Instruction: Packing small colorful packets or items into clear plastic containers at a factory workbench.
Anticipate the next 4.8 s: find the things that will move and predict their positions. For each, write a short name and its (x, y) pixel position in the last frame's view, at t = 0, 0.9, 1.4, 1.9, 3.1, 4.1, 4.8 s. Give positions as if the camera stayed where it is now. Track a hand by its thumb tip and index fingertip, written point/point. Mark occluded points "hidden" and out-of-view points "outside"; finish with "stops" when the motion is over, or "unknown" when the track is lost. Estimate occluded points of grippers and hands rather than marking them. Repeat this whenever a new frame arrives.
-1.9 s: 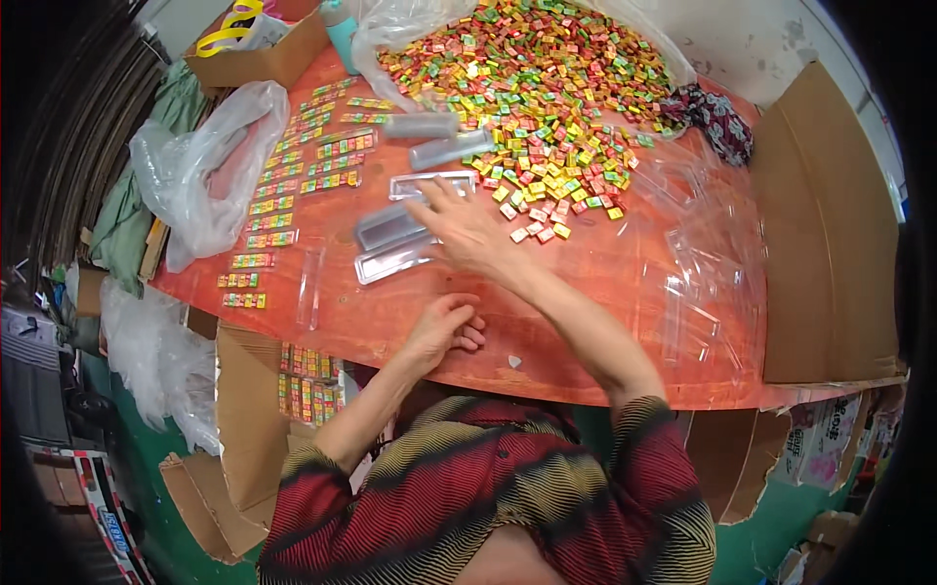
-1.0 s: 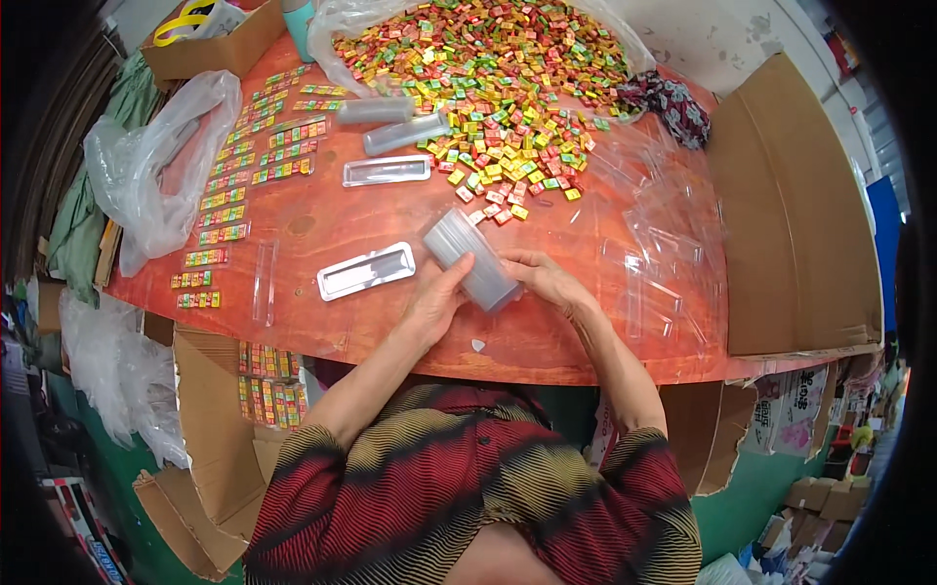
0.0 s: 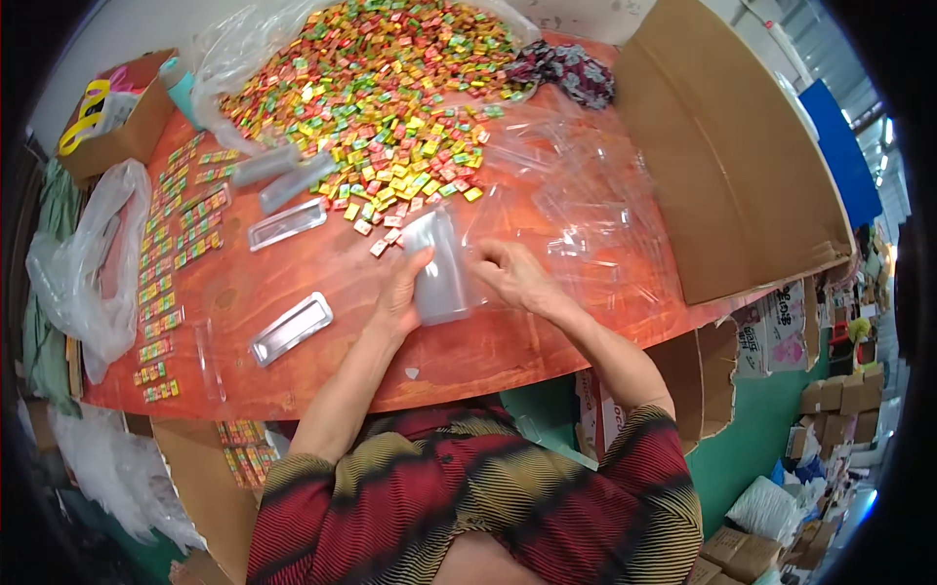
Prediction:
thick stack of clear plastic trays: (435, 266) (400, 283) (353, 292) (293, 288) stops
thin stack of clear plastic trays: hidden hidden (435, 277) (418, 309) stops
left hand: (434, 255)/(445, 243) (412, 272)/(405, 249) (360, 279)/(358, 268) (303, 263)/(270, 254) (463, 265)/(459, 245) (456, 300)/(464, 276) (455, 303)/(454, 285)
right hand: (474, 267)/(480, 277) (422, 305)/(432, 301) (431, 297)/(443, 302) (494, 247)/(492, 239) (475, 258)/(473, 255) (593, 168)/(599, 159) (591, 218)/(590, 213)

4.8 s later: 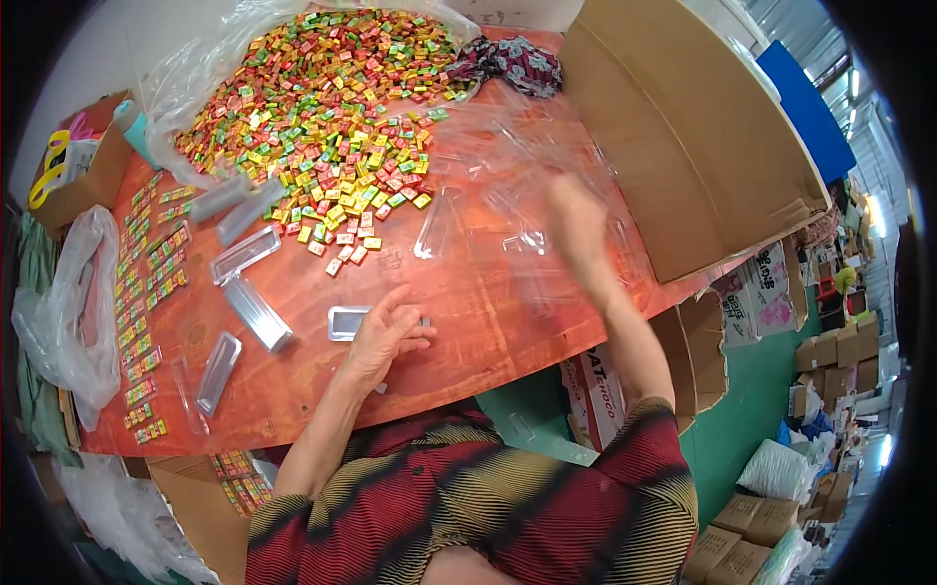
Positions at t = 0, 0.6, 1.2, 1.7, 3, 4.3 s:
thin stack of clear plastic trays: (378, 323) (378, 323) (378, 323) (378, 323) (393, 301) (412, 245)
left hand: (419, 312)/(418, 294) (425, 305)/(426, 293) (444, 279)/(446, 270) (340, 325)/(333, 306) (404, 294)/(396, 271) (419, 239)/(419, 234)
right hand: (551, 210)/(549, 205) (551, 162)/(551, 153) (546, 159)/(548, 145) (580, 118)/(599, 94) (412, 309)/(417, 314) (445, 236)/(447, 224)

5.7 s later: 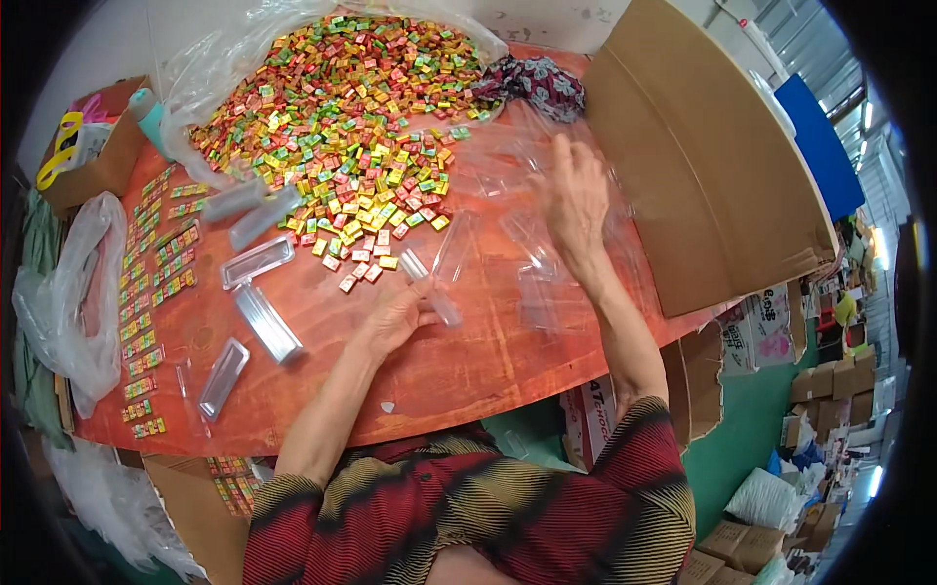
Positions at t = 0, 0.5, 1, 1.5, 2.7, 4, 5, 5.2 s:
thick stack of clear plastic trays: (268, 323) (268, 323) (268, 323) (268, 323) (268, 323) (376, 317) (401, 287) (400, 288)
left hand: (433, 276)/(434, 276) (443, 280)/(447, 276) (439, 282)/(446, 270) (438, 279)/(443, 265) (420, 334)/(423, 325) (386, 307)/(389, 284) (415, 280)/(412, 270) (408, 280)/(412, 273)
right hand: (530, 195)/(532, 180) (459, 287)/(460, 289) (441, 309)/(441, 307) (524, 219)/(530, 206) (511, 201)/(515, 191) (396, 330)/(400, 328) (448, 288)/(448, 287) (558, 183)/(561, 178)

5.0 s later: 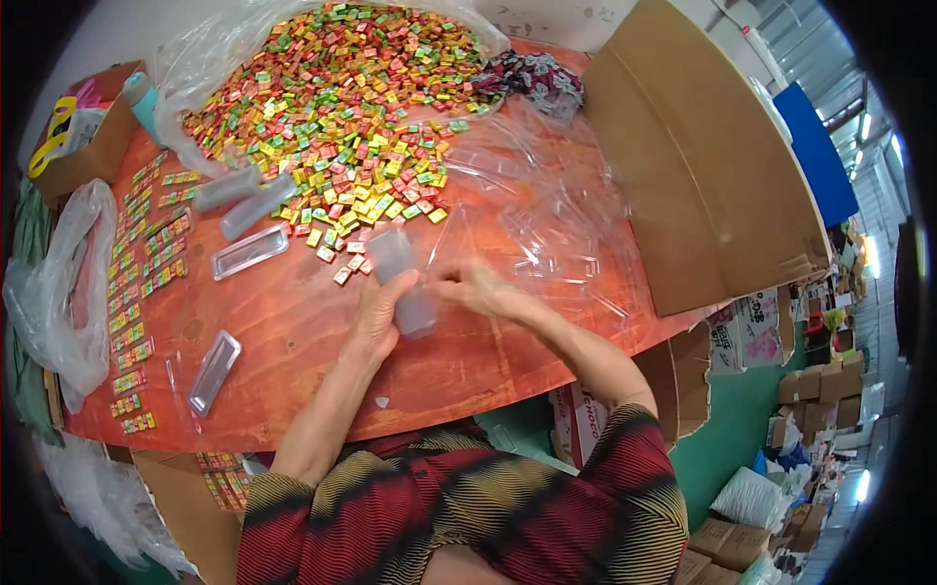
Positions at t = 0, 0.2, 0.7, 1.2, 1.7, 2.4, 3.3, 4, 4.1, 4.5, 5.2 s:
thick stack of clear plastic trays: (401, 281) (399, 281) (404, 285) (416, 284) (420, 291) (420, 292) (421, 286) (439, 303) (448, 306) (457, 320) (466, 324)
single clear plastic tray: hidden hidden hidden hidden hidden hidden hidden hidden hidden (482, 319) (521, 241)
left hand: (415, 273)/(411, 263) (408, 273)/(411, 266) (415, 274)/(413, 264) (425, 274)/(424, 265) (430, 279)/(429, 273) (438, 284)/(433, 269) (436, 282)/(425, 267) (444, 303)/(443, 289) (457, 308)/(452, 292) (457, 313)/(457, 302) (474, 322)/(469, 307)
right hand: (448, 283)/(448, 281) (563, 182)/(567, 177) (429, 299)/(437, 311) (471, 265)/(474, 253) (440, 303)/(445, 314) (442, 301)/(445, 308) (436, 304)/(435, 302) (533, 270)/(536, 256) (472, 328)/(474, 319) (485, 330)/(494, 338) (483, 342)/(485, 352)

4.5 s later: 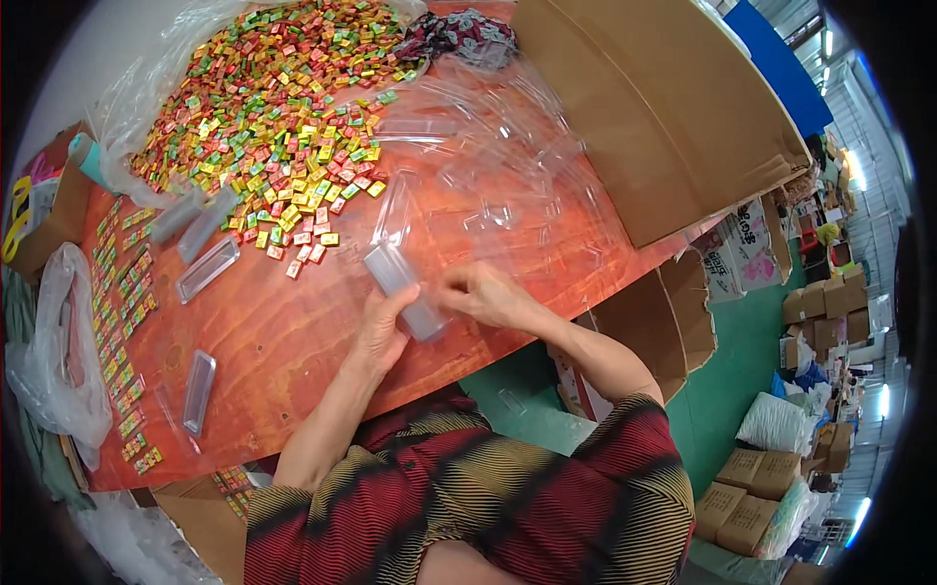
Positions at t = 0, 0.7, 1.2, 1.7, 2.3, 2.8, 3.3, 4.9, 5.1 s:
thick stack of clear plastic trays: (404, 291) (412, 292) (400, 279) (405, 282) (399, 268) (394, 269) (388, 263) (395, 273) (382, 266)
single clear plastic tray: (435, 285) (458, 197) stops
left hand: (409, 285)/(410, 273) (427, 291)/(423, 276) (421, 278)/(416, 262) (420, 278)/(415, 266) (409, 263)/(408, 252) (402, 264)/(408, 249) (400, 259)/(401, 247) (400, 264)/(404, 254) (395, 261)/(394, 246)
right hand: (442, 296)/(454, 302) (441, 308)/(447, 319) (509, 220)/(516, 222) (429, 296)/(434, 301) (492, 138)/(499, 126) (414, 276)/(423, 284) (422, 241)/(425, 229) (506, 90)/(508, 90) (420, 226)/(421, 213)

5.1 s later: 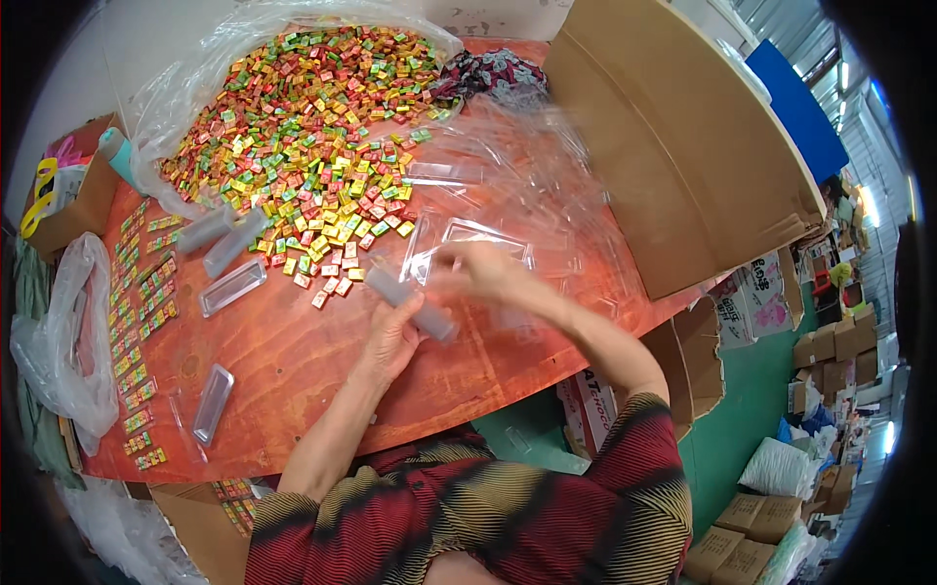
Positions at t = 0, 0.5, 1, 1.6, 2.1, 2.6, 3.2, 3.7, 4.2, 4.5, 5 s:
thick stack of clear plastic trays: (410, 303) (406, 301) (409, 302) (415, 306) (456, 312) (477, 322) (465, 336) (465, 335) (472, 322) (455, 316) (445, 318)
left hand: (423, 300)/(422, 284) (418, 295)/(422, 286) (419, 296)/(427, 284) (429, 302)/(429, 298) (465, 313)/(470, 296) (492, 324)/(489, 313) (476, 336)/(481, 328) (478, 334)/(474, 320) (482, 320)/(488, 307) (468, 313)/(466, 299) (460, 315)/(465, 304)
right hand: (451, 268)/(452, 254) (465, 247)/(472, 242) (422, 317)/(426, 308) (485, 235)/(496, 217) (474, 324)/(484, 336) (571, 284)/(582, 276) (505, 336)/(509, 333) (477, 354)/(478, 354) (494, 325)/(498, 331) (544, 235)/(549, 224) (475, 320)/(484, 327)

